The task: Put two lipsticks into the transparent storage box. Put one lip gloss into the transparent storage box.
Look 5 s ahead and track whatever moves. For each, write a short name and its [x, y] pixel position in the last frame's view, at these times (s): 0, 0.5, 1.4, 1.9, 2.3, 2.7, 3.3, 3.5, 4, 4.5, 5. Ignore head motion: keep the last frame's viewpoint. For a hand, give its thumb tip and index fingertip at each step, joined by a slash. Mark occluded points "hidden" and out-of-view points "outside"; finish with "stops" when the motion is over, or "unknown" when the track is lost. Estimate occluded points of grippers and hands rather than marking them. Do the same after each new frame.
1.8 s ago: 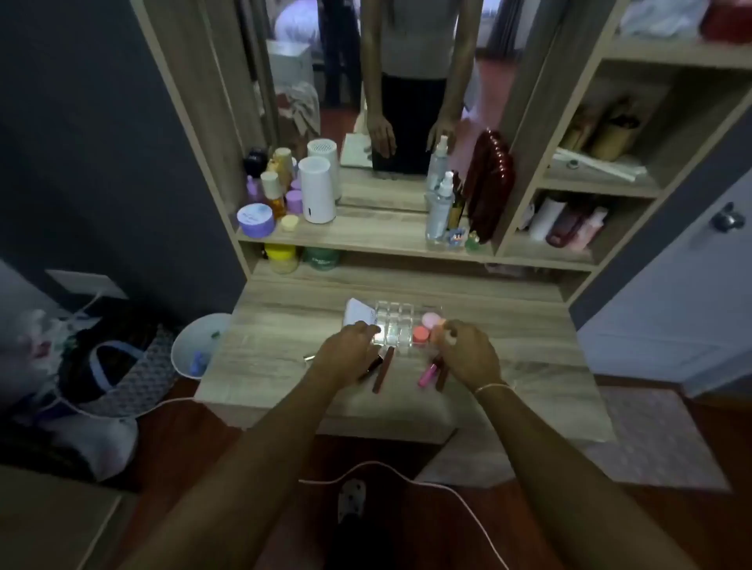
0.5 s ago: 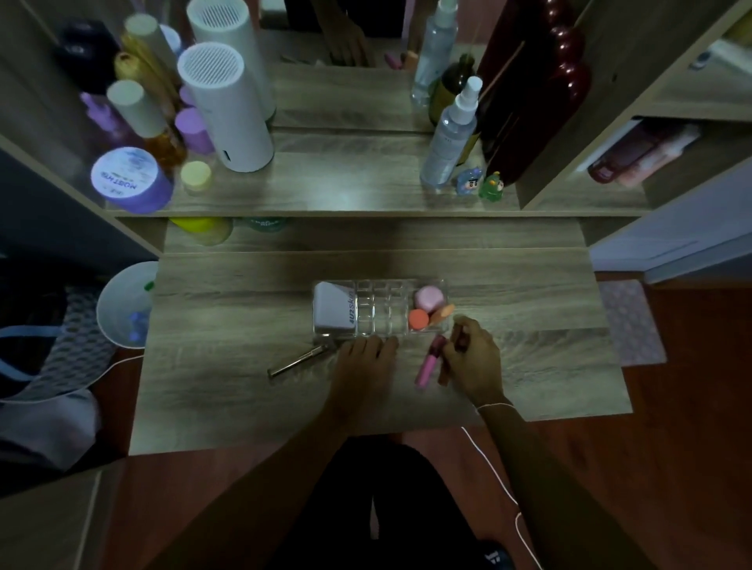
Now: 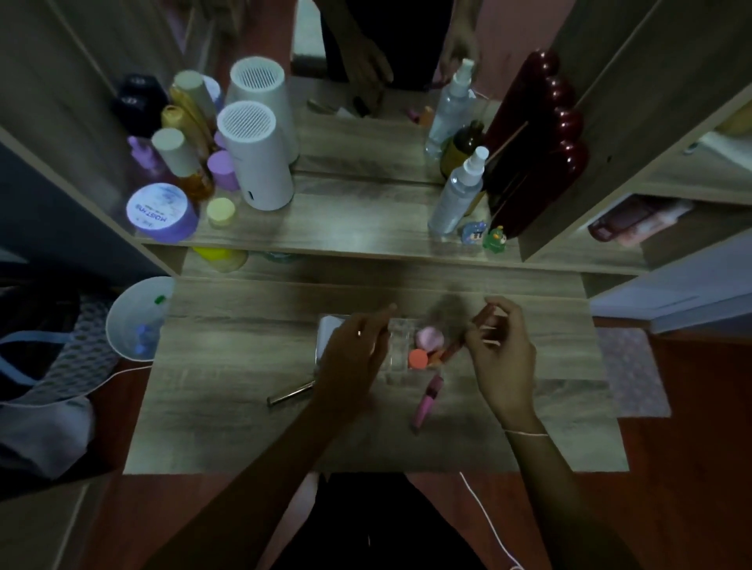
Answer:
slim reddish-brown lipstick: [468, 333] [394, 318] stops
pink lip gloss: [428, 402] [428, 402] [428, 402] [428, 402] [428, 402] [428, 402] [433, 391] [423, 400] [401, 388] [427, 333] [422, 325]
shiny metallic lip gloss tube: [294, 393] [294, 393] [294, 393] [294, 393] [294, 393] [294, 393] [315, 386] [311, 392] [345, 369] [365, 330] [367, 338]
left hand: [387, 334]/[388, 309] [369, 311]/[366, 295] [372, 314]/[359, 293] [368, 351]/[351, 320] [363, 393]/[364, 370] [334, 405]/[338, 392] [308, 406]/[308, 391] [310, 406]/[307, 393] [342, 384]/[344, 369] [370, 334]/[367, 329] [365, 340]/[365, 340]
right hand: [468, 330]/[484, 301] [395, 311]/[399, 293] [383, 319]/[386, 298] [402, 326]/[413, 297] [416, 347]/[430, 314] [454, 375]/[467, 360] [417, 405]/[434, 387] [408, 409]/[422, 397] [390, 384]/[403, 357] [419, 339]/[427, 328] [421, 327]/[423, 313]

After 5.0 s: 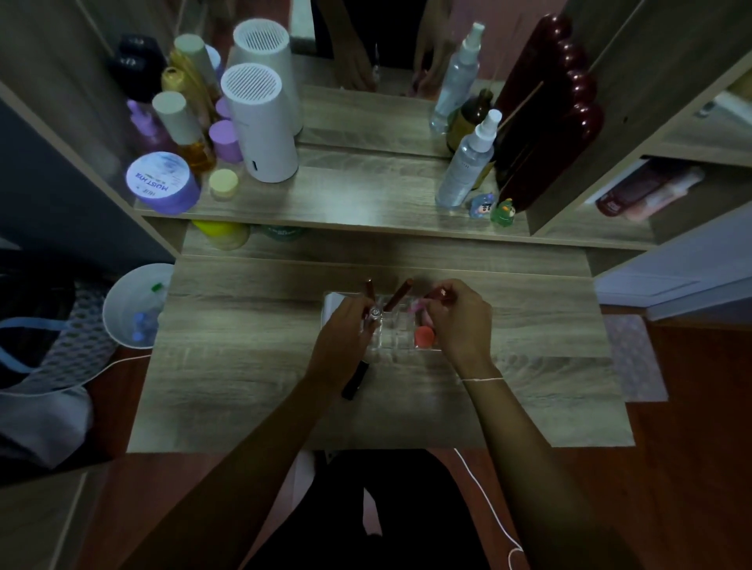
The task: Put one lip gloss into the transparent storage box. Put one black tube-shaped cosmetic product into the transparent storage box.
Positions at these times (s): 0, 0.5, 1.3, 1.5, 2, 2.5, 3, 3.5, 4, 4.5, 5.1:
pink lip gloss: [430, 300] [420, 299] [408, 303] stops
black cosmetic tube: [354, 381] [354, 381] [354, 381] [354, 381] [357, 382] [365, 380] [392, 318] stops
left hand: [373, 316]/[373, 316] [374, 316]/[373, 310] [323, 368]/[318, 351] [327, 377]/[319, 348] [323, 378]/[320, 347] [324, 378]/[320, 346] [325, 376]/[321, 342] [325, 378]/[320, 342] [326, 377]/[320, 343] [303, 358]/[298, 333] [372, 279]/[375, 271]
right hand: [429, 301]/[431, 287] [413, 307]/[412, 293] [397, 335]/[402, 332] [363, 367]/[362, 354] [350, 381]/[367, 370] [362, 385]/[361, 357] [390, 324]/[400, 309] [387, 327]/[396, 314] [383, 327]/[394, 313] [404, 300]/[415, 287] [395, 283]/[397, 281]

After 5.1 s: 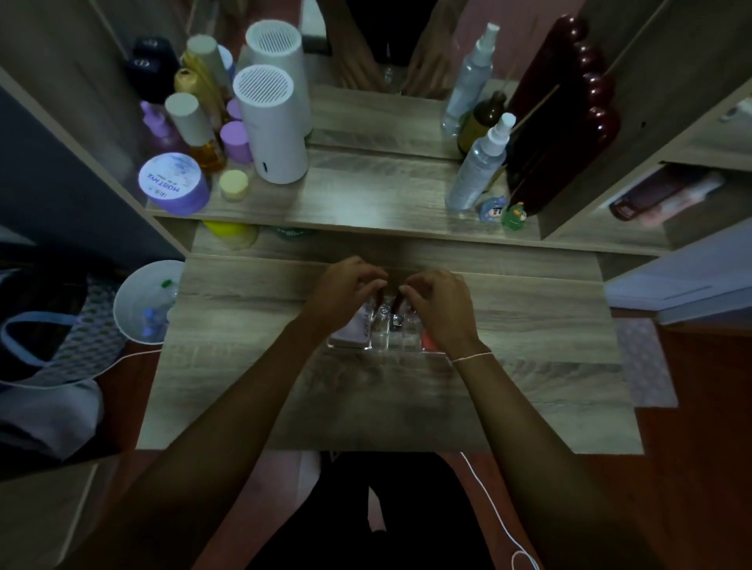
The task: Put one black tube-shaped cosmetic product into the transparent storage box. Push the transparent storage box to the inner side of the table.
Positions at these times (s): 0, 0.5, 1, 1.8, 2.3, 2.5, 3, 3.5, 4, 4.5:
transparent storage box: [394, 327] [394, 327] [394, 327] [394, 327] [394, 327] [400, 323] [433, 316] [485, 310] [522, 302] [531, 297]
slim reddish-brown lipstick: [381, 295] [386, 298] [387, 299] [386, 303] [386, 303] [390, 301] [427, 293] [485, 288] [527, 279] [535, 272]
slim reddish-brown lipstick: [398, 300] [398, 301] [398, 303] [398, 305] [398, 305] [402, 303] [437, 296] [494, 291] [539, 284] [547, 279]
pink lip gloss: [416, 306] [416, 306] [416, 306] [416, 306] [416, 306] [420, 306] [456, 299] [517, 293] [560, 284] [567, 279]
shiny metallic lip gloss tube: [383, 313] [383, 313] [383, 313] [383, 313] [383, 313] [386, 313] [423, 305] [484, 298] [526, 290] [533, 284]
black cosmetic tube: [397, 322] [397, 322] [397, 322] [397, 322] [397, 322] [399, 322] [435, 314] [493, 308] [533, 300] [541, 295]
left hand: [380, 281]/[383, 274] [391, 291]/[391, 284] [385, 285]/[386, 280] [339, 370]/[317, 334] [345, 375]/[322, 339] [346, 375]/[327, 340] [377, 372]/[363, 332] [432, 363]/[423, 320] [475, 352]/[466, 313] [482, 344]/[473, 308]
right hand: [403, 286]/[405, 284] [397, 292]/[399, 289] [400, 298]/[405, 286] [449, 371]/[468, 344] [421, 379]/[456, 349] [426, 378]/[460, 349] [461, 367]/[491, 344] [514, 361]/[545, 335] [553, 349]/[579, 326] [560, 343]/[586, 318]

